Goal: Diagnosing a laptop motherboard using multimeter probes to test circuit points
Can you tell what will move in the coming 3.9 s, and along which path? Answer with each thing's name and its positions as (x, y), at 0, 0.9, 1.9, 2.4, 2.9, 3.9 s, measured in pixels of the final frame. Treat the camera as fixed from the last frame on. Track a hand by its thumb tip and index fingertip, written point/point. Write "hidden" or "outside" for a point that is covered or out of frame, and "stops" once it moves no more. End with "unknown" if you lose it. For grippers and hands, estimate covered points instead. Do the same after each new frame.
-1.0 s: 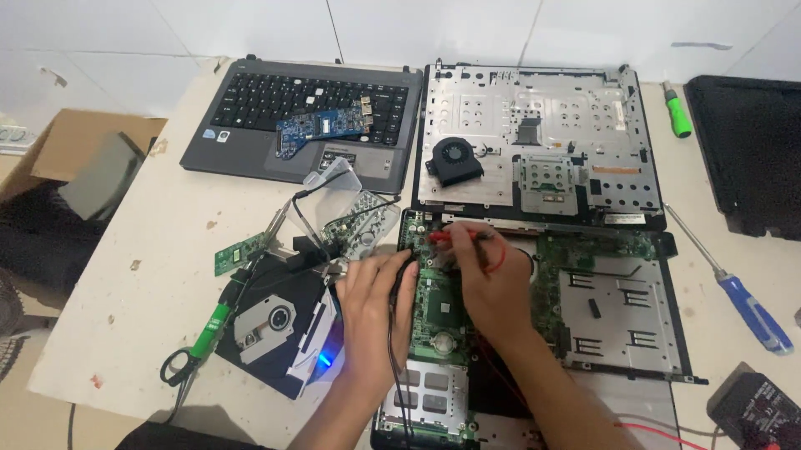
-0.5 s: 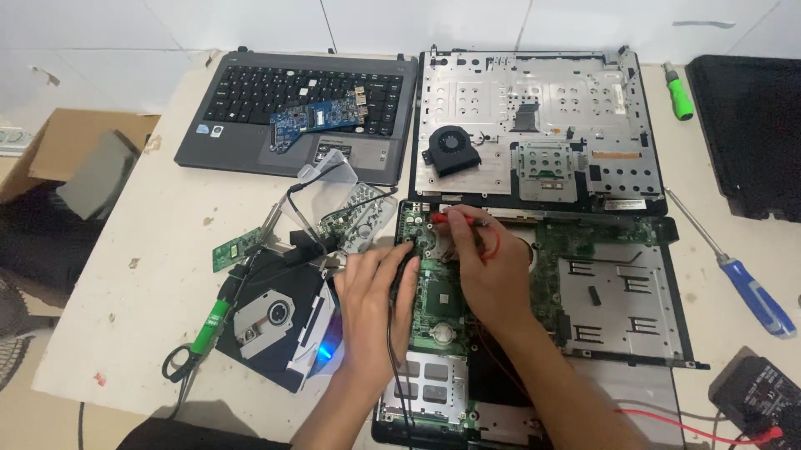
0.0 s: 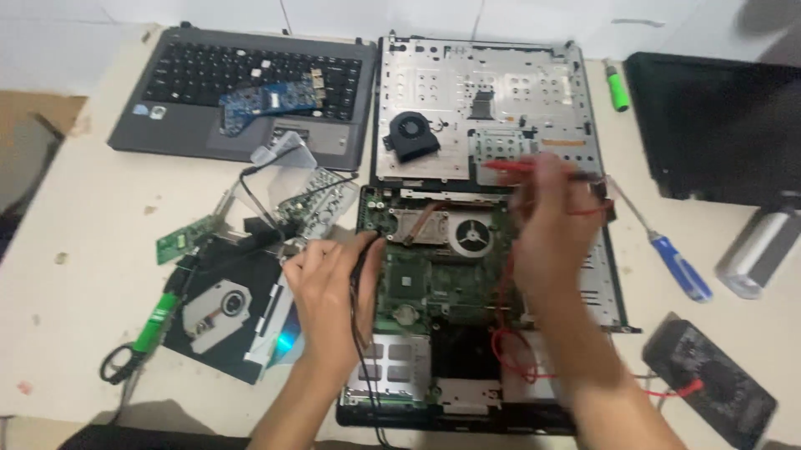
red multimeter probe: (531, 169) (513, 319) (481, 335) (475, 332) (415, 310) (412, 316)
black multimeter probe: (367, 246) (397, 317) (343, 307) (329, 299) (316, 298) (322, 303)
left hand: (383, 246)/(379, 236) (425, 314)/(429, 306) (374, 293)/(365, 334) (352, 282)/(345, 319) (341, 282)/(330, 320) (343, 286)/(337, 319)
right hand: (545, 159)/(516, 174) (506, 313)/(492, 318) (476, 337)/(471, 335) (471, 337)/(461, 328) (409, 310)/(405, 315) (405, 314)/(401, 316)

